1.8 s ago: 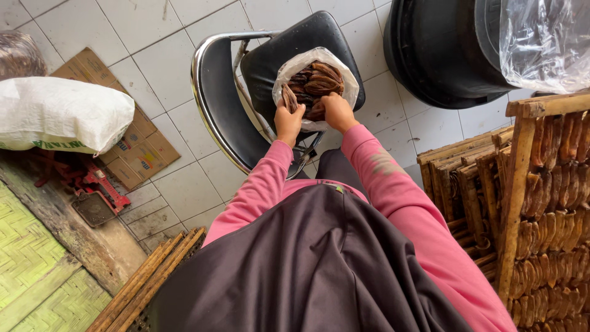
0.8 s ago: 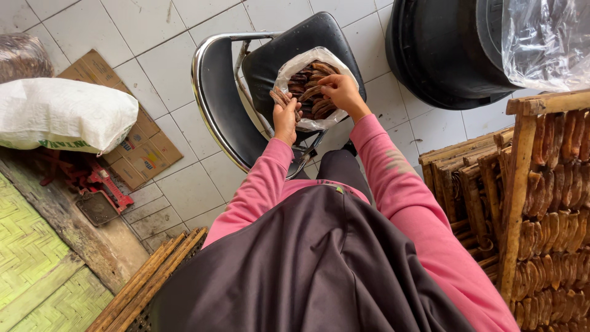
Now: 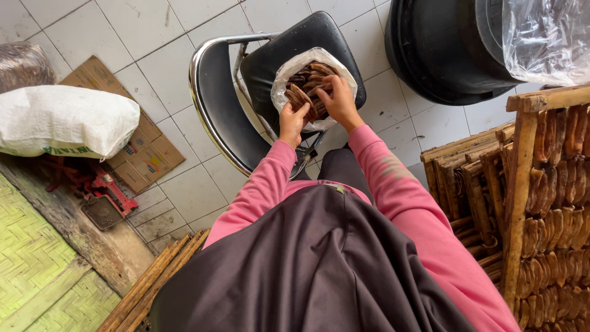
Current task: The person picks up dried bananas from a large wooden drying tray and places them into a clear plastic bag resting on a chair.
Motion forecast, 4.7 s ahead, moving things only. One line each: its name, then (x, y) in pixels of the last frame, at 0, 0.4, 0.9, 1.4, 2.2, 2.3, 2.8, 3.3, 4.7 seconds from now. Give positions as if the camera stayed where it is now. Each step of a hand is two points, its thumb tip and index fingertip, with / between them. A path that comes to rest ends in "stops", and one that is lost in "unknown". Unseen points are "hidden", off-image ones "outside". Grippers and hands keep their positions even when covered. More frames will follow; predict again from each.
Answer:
left hand: (306, 103)/(304, 97) (307, 103)/(306, 101) (303, 103)/(298, 96) (296, 90)/(295, 85) (301, 93)/(294, 90) (304, 91)/(293, 89) (272, 84)/(267, 75) (282, 92)/(270, 78) outside
right hand: (320, 92)/(326, 81) (313, 103)/(311, 95) (326, 83)/(325, 76) (320, 83)/(322, 79) (313, 94)/(307, 90) (308, 103)/(307, 93) (300, 83)/(301, 77) (302, 92)/(307, 79) outside

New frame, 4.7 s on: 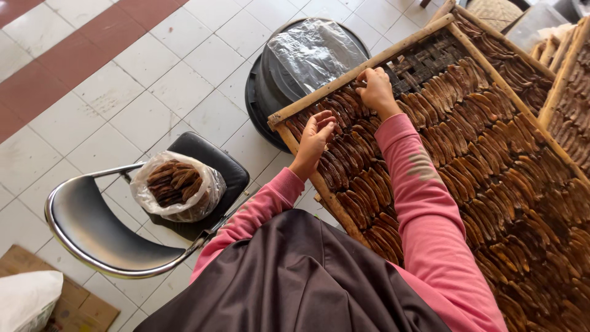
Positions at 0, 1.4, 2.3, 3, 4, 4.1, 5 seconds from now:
bunch of dried bananas: (348, 100) (317, 121) (309, 127) (285, 128) (219, 189) (209, 193) (192, 181)
left hand: (330, 123)/(331, 113) (298, 108)/(319, 103) (290, 112)/(307, 107) (279, 125)/(283, 118) (217, 184)/(210, 184) (208, 183)/(199, 186) (191, 174)/(182, 174)
right hand: (358, 91)/(362, 81) (355, 99)/(352, 92) (339, 111)/(342, 96) (287, 123)/(280, 113) (222, 179)/(220, 180) (225, 173)/(225, 174) (207, 164)/(210, 160)

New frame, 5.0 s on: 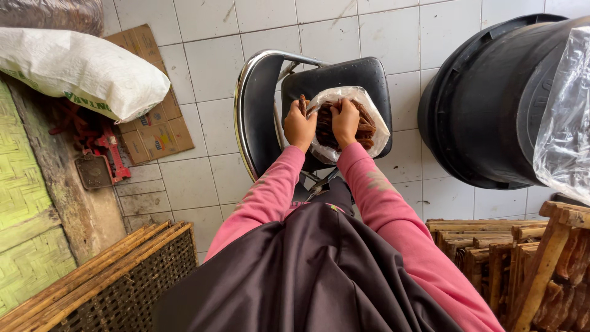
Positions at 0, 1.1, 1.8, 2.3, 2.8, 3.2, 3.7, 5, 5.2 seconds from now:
bunch of dried bananas: (302, 105) (303, 110) (299, 112) (303, 114) (303, 108) (312, 115) (297, 120) (298, 119) (292, 105)
left hand: (314, 112)/(306, 104) (309, 119)/(307, 107) (314, 115)/(299, 106) (314, 119)/(304, 109) (314, 114)/(311, 102) (325, 119)/(320, 108) (314, 127)/(299, 115) (313, 125)/(298, 117) (299, 107)/(296, 99)
right hand: (332, 107)/(338, 105) (332, 115)/(335, 112) (340, 122)/(339, 117) (331, 116)/(333, 115) (342, 112)/(344, 106) (348, 115)/(347, 111) (324, 120)/(330, 114) (321, 124)/(326, 118) (335, 116)/(337, 113)

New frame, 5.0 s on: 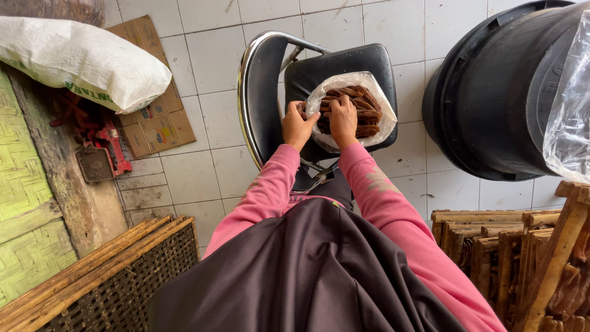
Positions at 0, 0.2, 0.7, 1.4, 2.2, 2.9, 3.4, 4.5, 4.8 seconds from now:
bunch of dried bananas: (301, 109) (295, 94) (318, 95) (322, 98) (327, 101) (321, 118) hidden hidden hidden
bunch of dried bananas: hidden hidden hidden hidden hidden hidden hidden (580, 206) outside
left hand: (317, 114)/(302, 106) (302, 96)/(299, 87) (325, 101)/(321, 84) (311, 114)/(297, 102) (336, 104)/(331, 84) (309, 118)/(293, 103) (307, 114)/(321, 88) (570, 197)/outside outside
right hand: (326, 113)/(331, 107) (339, 104)/(342, 101) (324, 116)/(326, 100) (331, 121)/(328, 114) (337, 102)/(337, 96) (324, 124)/(322, 116) (324, 127)/(325, 122) outside outside

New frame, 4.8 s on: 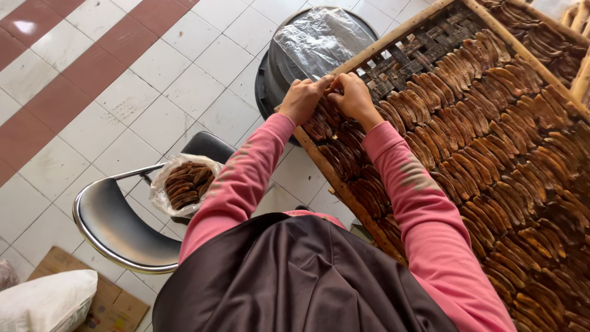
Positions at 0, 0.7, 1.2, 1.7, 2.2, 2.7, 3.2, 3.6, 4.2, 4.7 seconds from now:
bunch of dried bananas: (330, 103) (343, 96) (338, 94) (208, 159) (189, 206) (212, 217) (203, 223) (214, 223) (199, 225) (202, 205)
left hand: (316, 92)/(329, 76) (319, 94)/(333, 81) (313, 101)/(319, 92) (186, 145)/(192, 139) (191, 197)/(189, 198) (222, 211)/(210, 215) (214, 211)/(195, 221) (221, 219)/(208, 221) (206, 217)/(196, 221) (208, 208)/(196, 204)
right hand: (330, 98)/(334, 89) (340, 91)/(338, 82) (347, 76)/(343, 74) (208, 153)/(204, 153) (203, 201)/(199, 198) (227, 203)/(223, 200) (220, 199)/(216, 189) (223, 208)/(219, 207) (217, 207)/(217, 204) (201, 201)/(195, 201)

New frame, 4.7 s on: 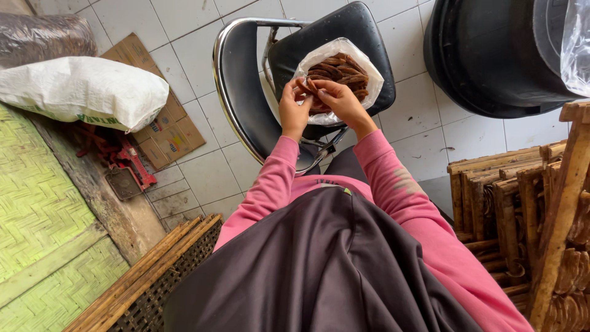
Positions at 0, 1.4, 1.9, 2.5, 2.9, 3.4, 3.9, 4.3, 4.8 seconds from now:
bunch of dried bananas: (308, 88) (344, 101) (342, 101) (340, 100) (346, 96) hidden hidden hidden hidden
bunch of dried bananas: outside outside outside outside outside outside outside outside (381, 82)
left hand: (312, 96)/(300, 79) (355, 138)/(357, 136) (354, 139)/(356, 137) (353, 142)/(352, 141) (350, 144)/(354, 140) (426, 104)/(438, 82) outside (583, 107)/outside (383, 82)/(380, 69)
right hand: (318, 92)/(309, 83) (355, 104)/(350, 103) (351, 101)/(350, 100) (348, 109)/(348, 108) (348, 119)/(346, 116) outside outside outside (390, 71)/(388, 54)

